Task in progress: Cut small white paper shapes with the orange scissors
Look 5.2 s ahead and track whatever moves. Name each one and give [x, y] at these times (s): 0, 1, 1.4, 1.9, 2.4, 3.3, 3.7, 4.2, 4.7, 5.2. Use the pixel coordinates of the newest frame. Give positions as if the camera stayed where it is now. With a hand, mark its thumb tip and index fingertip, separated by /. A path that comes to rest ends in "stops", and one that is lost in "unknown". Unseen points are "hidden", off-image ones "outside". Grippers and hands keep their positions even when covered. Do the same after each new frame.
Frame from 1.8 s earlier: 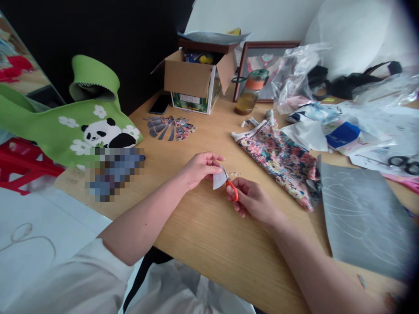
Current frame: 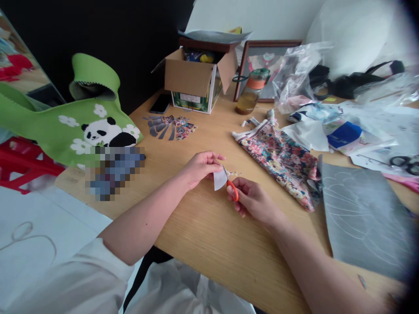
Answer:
orange-handled scissors: [230, 185] [230, 185] [230, 185] [230, 185] [230, 185] [237, 180] [237, 183] [250, 179] [240, 186] [242, 184]
left hand: [224, 169]/[225, 160] [223, 172]/[227, 161] [223, 170]/[226, 160] [224, 173]/[229, 161] [225, 173]/[229, 161] [222, 172]/[225, 158] [225, 177]/[228, 158] [226, 186]/[235, 160] [234, 190]/[237, 160] [231, 184]/[231, 165]
right hand: [221, 190]/[232, 195] [223, 189]/[232, 195] [223, 190]/[232, 195] [223, 191]/[230, 196] [223, 189]/[231, 196] [231, 182]/[233, 186] [231, 183]/[233, 189] [247, 177]/[249, 179] [234, 191]/[237, 180] [236, 187]/[236, 180]

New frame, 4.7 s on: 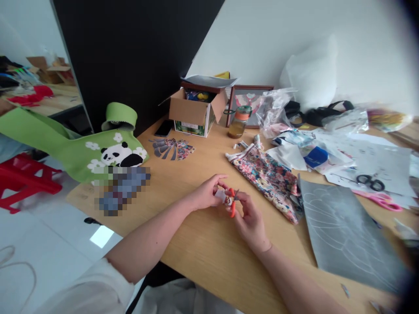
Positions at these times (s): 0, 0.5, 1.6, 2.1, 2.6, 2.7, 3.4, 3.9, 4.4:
orange-handled scissors: [232, 201] [234, 199] [243, 193] [238, 193] [243, 192] [242, 192] [238, 191] [233, 195] [220, 206]
small white paper shape: [221, 195] [222, 194] [229, 198] [229, 198] [227, 196] [225, 194] [218, 185] [210, 177] [213, 179]
left hand: [228, 205]/[229, 179] [226, 199]/[225, 182] [228, 204]/[232, 186] [234, 205]/[234, 191] [231, 200]/[230, 191] [230, 198]/[228, 189] [224, 192]/[222, 182] [218, 183]/[214, 173] [222, 184]/[216, 176]
right hand: [227, 206]/[229, 195] [229, 202]/[229, 196] [239, 192]/[243, 189] [238, 195]/[244, 188] [241, 192]/[249, 188] [240, 192]/[249, 188] [236, 193]/[242, 187] [229, 195]/[234, 189] [220, 210]/[221, 202]

